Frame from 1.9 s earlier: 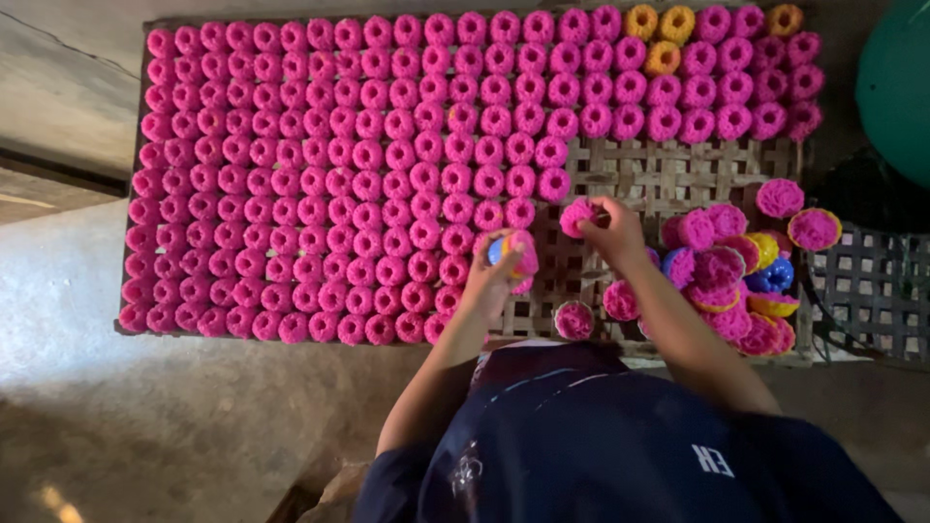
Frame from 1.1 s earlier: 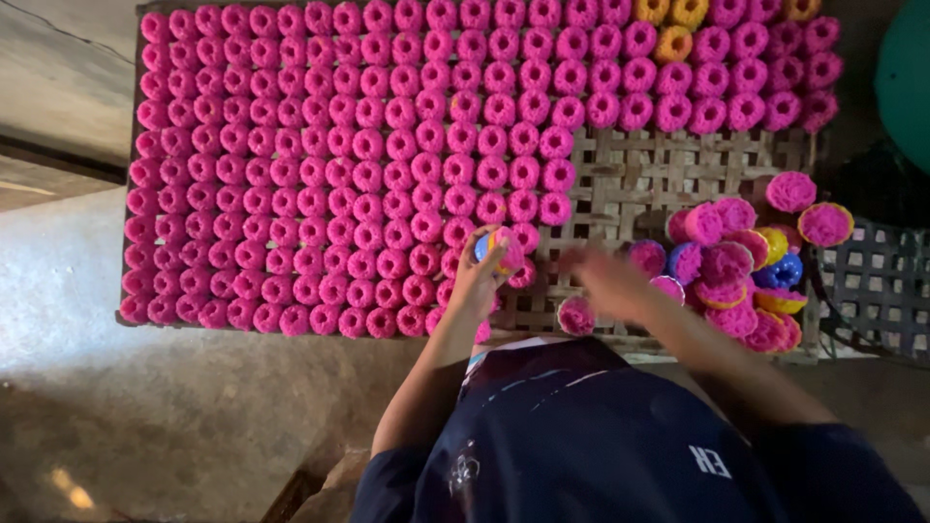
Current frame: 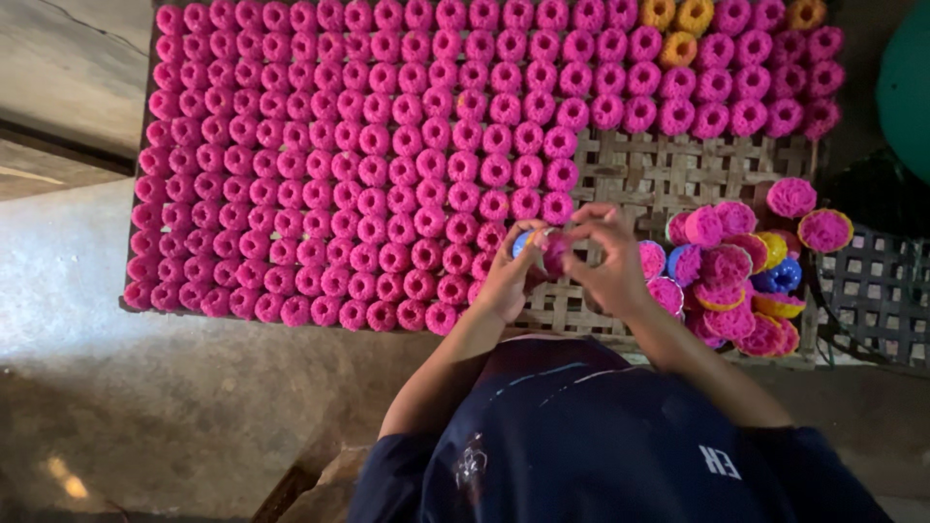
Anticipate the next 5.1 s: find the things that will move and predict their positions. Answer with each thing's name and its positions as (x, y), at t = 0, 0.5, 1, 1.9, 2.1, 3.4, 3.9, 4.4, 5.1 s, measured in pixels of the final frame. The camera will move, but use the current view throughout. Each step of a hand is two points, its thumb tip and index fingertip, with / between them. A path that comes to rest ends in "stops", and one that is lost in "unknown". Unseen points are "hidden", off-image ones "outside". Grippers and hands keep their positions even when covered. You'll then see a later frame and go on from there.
pink ring cracker: (555, 253) (590, 222) (556, 240) hidden hidden (556, 238) stops
pink ring cracker: (664, 296) (664, 296) (664, 296) (583, 258) (573, 260) (552, 270) stops
stack of plastic molds with blue base: (527, 245) (502, 233) (490, 239) (563, 258) (555, 260) (488, 229) (657, 254) hidden hidden
pale green plastic mold: (545, 250) (519, 234) (504, 239) hidden hidden hidden hidden hidden hidden
blue plastic mold: (664, 296) (664, 296) (664, 296) (575, 260) (567, 259) (499, 228) hidden hidden hidden
pink ring cracker: hidden hidden hidden hidden hidden hidden (622, 321) (620, 315) (535, 330)
pink plastic mold: hidden hidden hidden hidden hidden hidden (622, 324) (620, 318) (528, 332)
left hand: (538, 239)/(541, 230) (517, 229)/(508, 214) (498, 229)/(489, 217) (551, 239)/(582, 237) (550, 242)/(571, 236) (488, 218)/(476, 211) (623, 232)/(646, 233) (611, 329)/(611, 275) (541, 339)/(536, 279)
right hand: (565, 256)/(568, 242) (586, 234)/(598, 210) (553, 239)/(563, 226) (582, 274)/(576, 221) (579, 273)/(575, 242) (555, 269)/(568, 260) (627, 276)/(652, 220) outside (549, 347)/(535, 325)

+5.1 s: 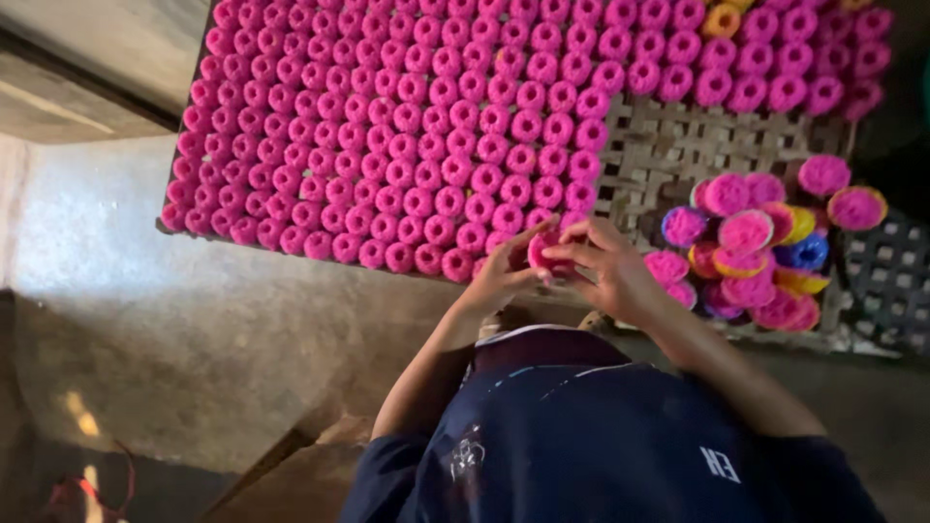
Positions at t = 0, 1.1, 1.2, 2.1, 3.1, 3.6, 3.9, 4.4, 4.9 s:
pink ring cracker: (548, 251) (523, 254) (522, 254) hidden hidden hidden hidden hidden (517, 251)
pink plastic mold: (541, 253) (476, 240) (475, 242) (493, 254) hidden hidden hidden hidden (461, 226)
pink ring cracker: (664, 267) (664, 267) (664, 267) (517, 256) (511, 244) (497, 243) (487, 252) (498, 253) (537, 254)
pink plastic mold: (664, 270) (664, 270) (664, 270) (520, 256) (520, 246) (513, 244) (506, 252) (507, 250) (493, 229)
left hand: (552, 277)/(553, 223) (483, 244)/(491, 223) (481, 243)/(489, 222) (501, 233)/(537, 233) (512, 238)/(529, 231) (499, 235)/(518, 226) (477, 237)/(502, 224) (494, 255)/(507, 236) (490, 237)/(493, 202)
right hand: (559, 281)/(549, 254) (524, 258)/(540, 247) (520, 259)/(534, 243) (500, 278)/(517, 244) (514, 266)/(515, 248) (504, 274)/(497, 257) (527, 263)/(520, 244) (520, 265)/(527, 252) (552, 260)/(567, 236)

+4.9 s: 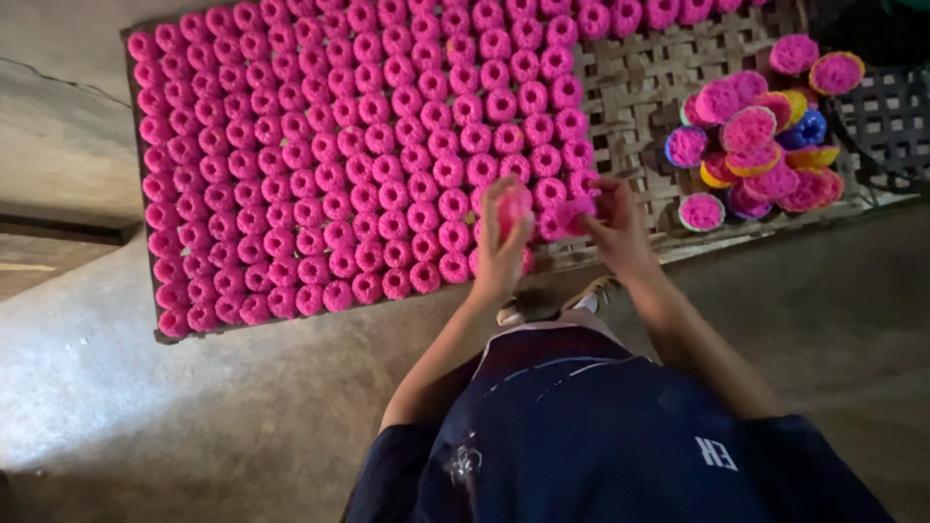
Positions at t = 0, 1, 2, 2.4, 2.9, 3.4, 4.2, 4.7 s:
pink plastic mold: (507, 212) (512, 224) (533, 224) (530, 219) (533, 217) (531, 223) (531, 218) (512, 212)
pink ring cracker: (575, 216) (555, 256) stops
pink ring cracker: (700, 212) hidden (561, 222) (563, 218) (571, 219) (553, 215) (572, 218) (613, 199)
pale green plastic mold: (700, 215) hidden (552, 222) (551, 217) (557, 215) (548, 213) (554, 216) (536, 213)
left hand: (527, 216)/(518, 181) (507, 218)/(504, 199) (542, 223)/(543, 202) (551, 223)/(544, 200) (564, 224)/(552, 198) (531, 208)/(537, 196) (559, 223)/(548, 203) (541, 215)/(527, 194)
right hand: (583, 220)/(589, 191) (678, 219)/(685, 185) (572, 227)/(573, 213) (574, 219)/(572, 203) (596, 213)/(585, 209) (595, 214)/(582, 200) (575, 227)/(577, 214) (612, 202)/(624, 176)

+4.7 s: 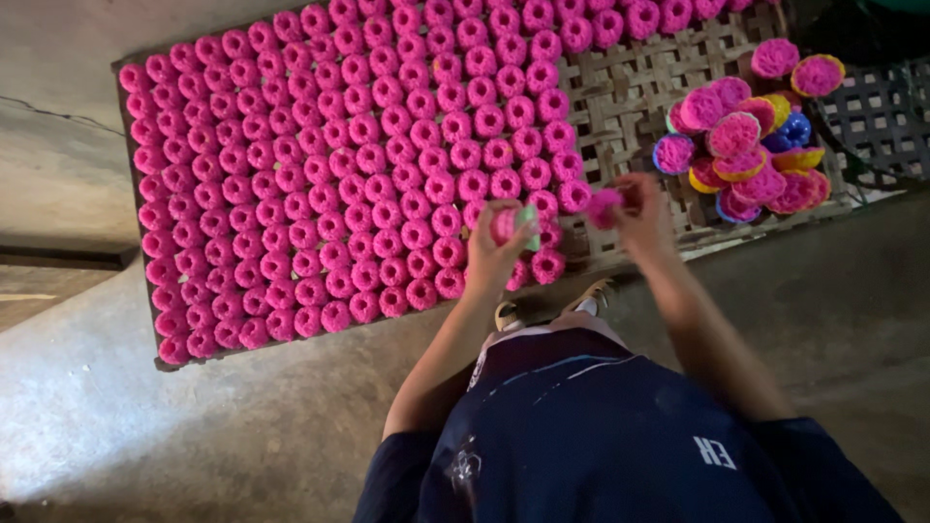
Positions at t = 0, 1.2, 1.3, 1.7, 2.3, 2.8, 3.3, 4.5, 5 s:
pink plastic mold: (504, 225) (515, 251) (515, 249) (517, 241) (520, 229) hidden hidden hidden hidden
pink ring cracker: (604, 208) (577, 227) stops
pink ring cracker: (673, 154) (628, 166) (582, 205) (555, 233) (569, 215) (580, 260) stops
blue plastic mold: (671, 155) (615, 167) (572, 207) (546, 233) (543, 233) (528, 228) (520, 225) (642, 145) (620, 147)
pink ring cracker: hidden hidden hidden hidden hidden hidden (730, 132) (695, 113) (682, 116)
pink plastic mold: hidden hidden hidden hidden hidden hidden (730, 135) (674, 123) (651, 127)
left hand: (533, 227)/(518, 207) (498, 227)/(519, 210) (509, 228)/(528, 211) (529, 232)/(537, 210) (529, 228)/(527, 213) (516, 222)/(511, 208) (510, 220)/(506, 207) (623, 143)/(630, 132) (644, 124)/(641, 117)
right hand: (603, 210)/(614, 184) (612, 197)/(614, 136) (581, 244)/(568, 171) (559, 264)/(548, 232) (589, 215)/(579, 201) (587, 250)/(598, 237) (588, 224)/(599, 219) (696, 156)/(687, 86) (703, 135)/(700, 113)

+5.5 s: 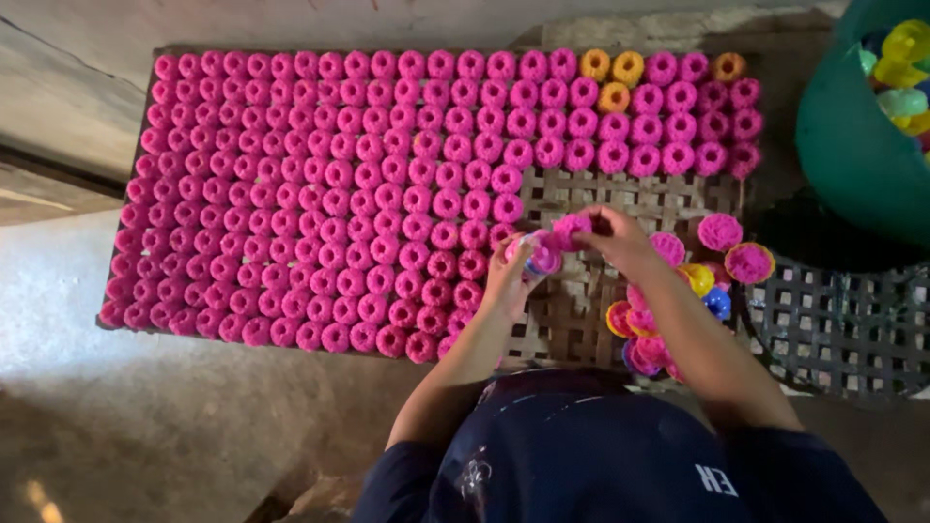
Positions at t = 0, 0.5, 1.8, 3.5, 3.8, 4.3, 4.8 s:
blue plastic mold: (535, 263) (493, 252) (544, 243) hidden hidden hidden hidden
pink ring cracker: (571, 231) (540, 179) stops
pink plastic mold: (542, 254) (505, 251) hidden hidden hidden hidden hidden
pink ring cracker: hidden hidden (575, 256) (571, 182) stops
pink ring cracker: (719, 232) (719, 232) (719, 232) (725, 232) (721, 212) (598, 236) (554, 227)
pink plastic mold: (719, 235) (719, 235) (719, 235) (722, 233) (713, 213) (584, 232) (521, 237)
left hand: (526, 243)/(519, 235) (485, 248)/(474, 235) (552, 250)/(540, 232) (705, 255)/(736, 200) (706, 231)/(716, 186) (583, 242)/(593, 216) (531, 249)/(523, 220)
right hand: (582, 234)/(579, 219) (542, 175)/(558, 168) (572, 274)/(575, 253) (834, 186)/(843, 170) (710, 249)/(738, 203) (602, 255)/(600, 238) (556, 232)/(558, 217)

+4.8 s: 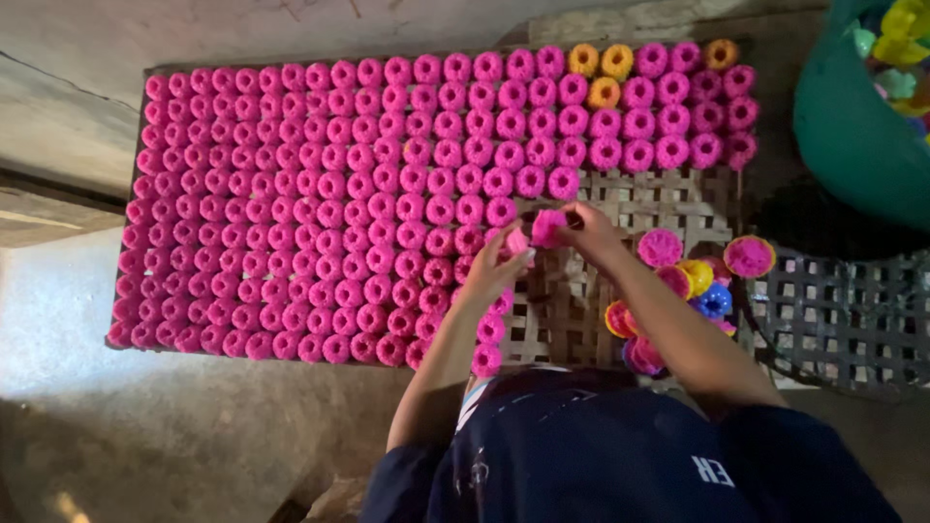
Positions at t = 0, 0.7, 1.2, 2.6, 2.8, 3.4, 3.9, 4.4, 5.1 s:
pink ring cracker: (549, 228) (534, 212) stops
pink plastic mold: (516, 241) (556, 256) (566, 257) (638, 240) (617, 241) (552, 243) (540, 248) (579, 254) (565, 252)
pink ring cracker: (660, 247) (650, 240) (588, 258) (567, 213) stops
pink ring cracker: (748, 257) (748, 257) (748, 257) (735, 250) (676, 257) (593, 248) (596, 185) stops
yellow plastic mold: (750, 257) (750, 257) (750, 257) (730, 252) (663, 261) (565, 251) (556, 256) (595, 261) (575, 254)
pink ring cracker: hidden hidden hidden hidden hidden (643, 292) (643, 292) (652, 269) (607, 250)
pale green plastic mold: hidden hidden hidden hidden hidden (641, 295) (641, 295) (648, 270) (587, 257)
left hand: (526, 252)/(518, 222) (563, 255)/(566, 233) (571, 253)/(580, 235) (642, 224)/(648, 210) (652, 233)/(673, 227) (555, 238)/(560, 226) (551, 243)/(550, 232) (587, 246)/(589, 233) (579, 252)/(574, 235)
right hand: (552, 233)/(554, 217) (625, 253)/(653, 212) (591, 271)/(592, 253) (697, 259)/(731, 217) (652, 287)/(695, 213) (628, 228)/(604, 231) (586, 181)/(601, 172) (637, 301)/(637, 245) (620, 247)/(619, 232)

